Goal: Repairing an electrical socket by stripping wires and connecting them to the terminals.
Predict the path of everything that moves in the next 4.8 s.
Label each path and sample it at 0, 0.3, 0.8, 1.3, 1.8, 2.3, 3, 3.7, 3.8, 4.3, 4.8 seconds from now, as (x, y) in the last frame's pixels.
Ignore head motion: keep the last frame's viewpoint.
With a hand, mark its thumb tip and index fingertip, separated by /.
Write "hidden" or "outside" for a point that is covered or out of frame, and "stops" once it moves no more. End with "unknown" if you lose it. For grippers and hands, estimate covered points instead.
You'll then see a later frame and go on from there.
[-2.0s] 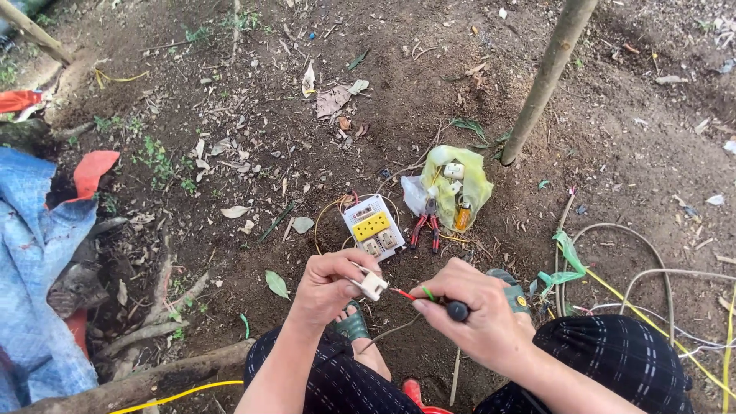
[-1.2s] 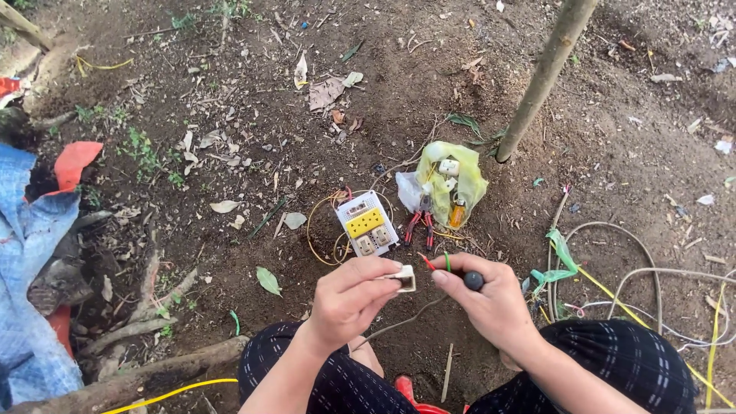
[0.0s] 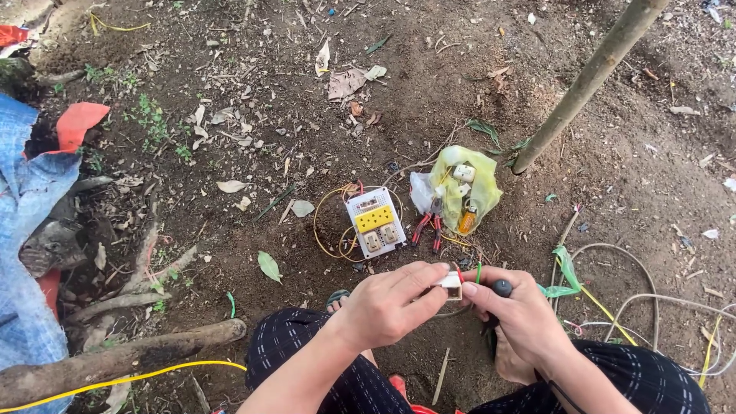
white two-pin electrical plug: (450, 284) (451, 287) (455, 299) (464, 303) (465, 300) (461, 285) (457, 279) stops
black-handled screwdriver: (499, 293) (498, 288) (499, 280) (504, 285) (521, 279) (515, 289) (551, 272) (559, 283) (565, 286) (543, 311) (532, 298)
grey cable with red and green wire ends: (470, 276) (472, 271) (477, 264) (471, 276) (453, 275) (437, 286) (433, 284) (433, 289) stops
left hand: (438, 298)/(443, 288) (443, 299)/(443, 292) (458, 311)/(460, 281) (461, 314)/(468, 290) (463, 308)/(467, 290) (452, 299)/(456, 291) (446, 292)/(447, 283) stops
right hand: (466, 291)/(454, 289) (467, 284)/(458, 279) (472, 271)/(464, 271) (466, 286)/(463, 280) (485, 281)/(478, 267) (482, 291)/(468, 273) (559, 279)/(530, 254) (584, 277)/(547, 269) (589, 279)/(558, 272) (525, 325)/(532, 298) (515, 307)/(561, 285)

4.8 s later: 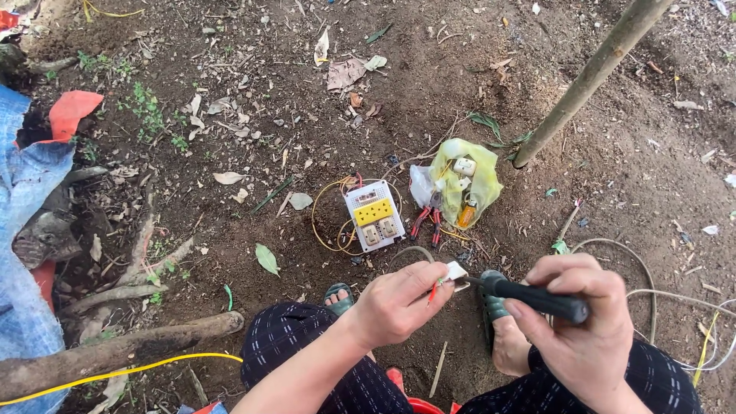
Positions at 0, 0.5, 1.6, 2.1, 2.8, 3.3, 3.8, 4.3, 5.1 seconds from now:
black-handled screwdriver: (531, 297) (518, 300) (521, 296) (525, 295) (519, 299) (518, 300) (523, 297) (523, 297) (547, 296)
right hand: (514, 306)/(561, 284) (516, 329)/(553, 294) (538, 330)/(556, 284) (525, 320)/(566, 289) (530, 326)/(532, 300) (540, 330)/(538, 290) (531, 330)/(563, 276) (540, 324)/(535, 268) (578, 316)/(585, 277)

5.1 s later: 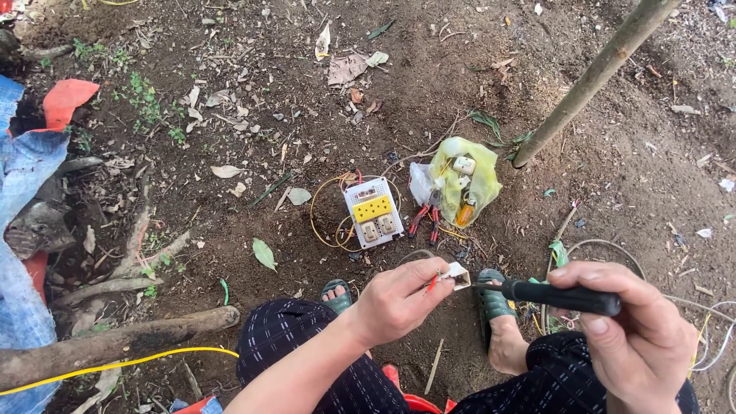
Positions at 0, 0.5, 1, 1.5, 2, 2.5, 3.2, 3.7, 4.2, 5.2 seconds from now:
white two-pin electrical plug: (458, 275) (459, 277) (465, 306) (435, 283) (390, 284) (395, 288) (406, 295) (400, 295) (401, 294) (391, 270)
black-handled screwdriver: (550, 296) (582, 274) (490, 283) (511, 275) (492, 299) (461, 302) (448, 296) (441, 299) (439, 295) (466, 320)
grey cable with red and green wire ends: (434, 281) (436, 281) (453, 288) (474, 272) (454, 304) (428, 309) (423, 309) (416, 313) (412, 310) (427, 311)
left hand: (445, 287)/(449, 281) (445, 288)/(449, 282) (451, 308)/(459, 303) (427, 298)/(430, 294) (377, 293)/(375, 277) (380, 295)/(379, 278) (386, 298)/(388, 283) (380, 298)/(382, 284) (382, 294)/(384, 281) (376, 269)/(380, 259)
right hand: (581, 317)/(588, 278) (575, 281)/(566, 258) (454, 295)/(458, 289) (470, 276)/(471, 271) (446, 310)/(458, 301) (425, 309)/(421, 291) (410, 300)/(406, 290) (404, 306)/(401, 294) (403, 301)/(401, 295) (427, 307)/(434, 299)

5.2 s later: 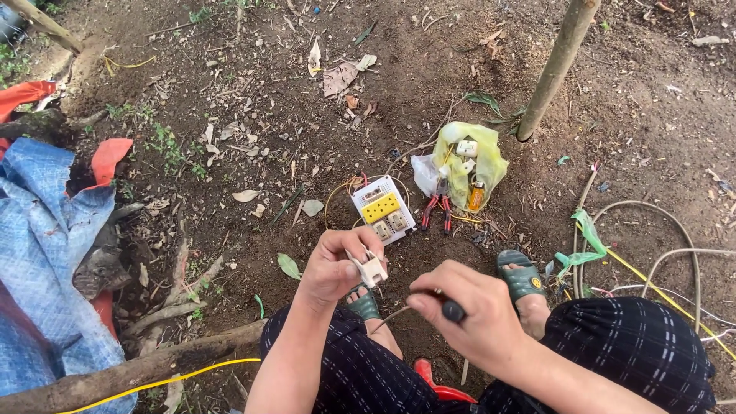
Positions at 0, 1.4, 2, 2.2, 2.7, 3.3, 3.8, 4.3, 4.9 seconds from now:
white two-pin electrical plug: (371, 270) (428, 279) (429, 279) (428, 281) (427, 281) (427, 284) (421, 274) (385, 288) (388, 293)
black-handled screwdriver: (451, 309) (485, 279) (489, 279) (489, 279) (488, 281) (491, 281) (489, 286) (482, 298) (473, 318)
grey cable with red and green wire ends: (412, 305) (462, 269) (466, 266) (465, 266) (465, 268) (467, 269) (467, 264) (452, 284) (437, 304)
left hand: (357, 271)/(361, 261) (420, 290)/(420, 285) (418, 288)/(424, 285) (420, 290)/(421, 287) (419, 292)/(420, 288) (423, 290)/(420, 293) (415, 285)/(415, 283) (371, 304)/(370, 282) (375, 308)/(372, 288)
right hand: (411, 301)/(418, 292) (448, 280)/(435, 277) (452, 279)/(440, 276) (449, 280)/(439, 277) (449, 283)/(439, 280) (450, 285)/(440, 283) (450, 282)/(438, 266) (438, 298)/(430, 283) (431, 314)/(430, 310)

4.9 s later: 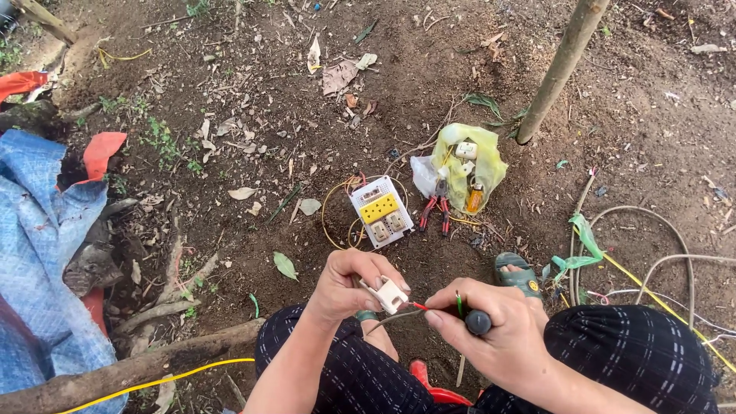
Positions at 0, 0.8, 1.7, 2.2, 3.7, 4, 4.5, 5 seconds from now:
white two-pin electrical plug: (390, 296) (408, 274) (412, 277) (412, 275) (381, 285) stops
black-handled screwdriver: (476, 322) (492, 295) (488, 291) (489, 290) (447, 313) stops
grey cable with red and green wire ends: (439, 307) (458, 281) (456, 279) (457, 278) (416, 294) stops
left hand: (376, 311)/(373, 290) (405, 292)/(408, 281) (406, 293)/(408, 286) (404, 287)/(410, 280) (369, 292)/(368, 283) stops
right hand: (433, 317)/(433, 314) (453, 293)/(453, 287) (451, 291)/(451, 287) (452, 291)/(452, 287) (414, 306)/(417, 299) stops

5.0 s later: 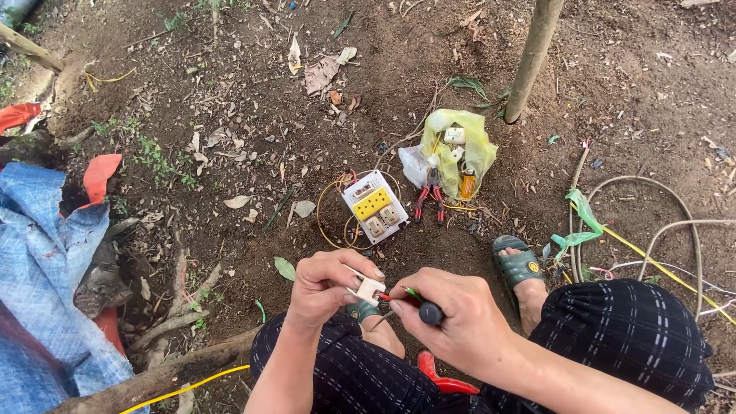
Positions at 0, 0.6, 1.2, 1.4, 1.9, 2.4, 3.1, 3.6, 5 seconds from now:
white two-pin electrical plug: (369, 290) (370, 291) (368, 289) (369, 289) (380, 283) (395, 270) (401, 261) (403, 260) (405, 269)
black-handled screwdriver: (429, 313) (432, 312) (430, 312) (432, 314) (438, 311) (492, 291) (450, 268) (441, 260) (468, 263)
grey cable with red and green wire ends: (398, 297) (400, 295) (399, 295) (400, 295) (408, 292) (458, 274) (434, 254) (428, 247) (448, 254)
left hand: (356, 298)/(356, 288) (357, 300)/(356, 291) (357, 297)/(350, 283) (357, 299)/(353, 284) (368, 294)/(368, 282) (392, 284)/(388, 278) (405, 276)/(391, 280) (402, 265)/(407, 273) (398, 278)/(398, 278)
right hand: (400, 308)/(399, 299) (402, 307)/(401, 298) (402, 307)/(400, 298) (404, 308)/(401, 297) (409, 304)/(408, 295) (456, 286)/(453, 278) (419, 271)/(418, 240) (426, 256)/(418, 245) (431, 270)/(425, 268)

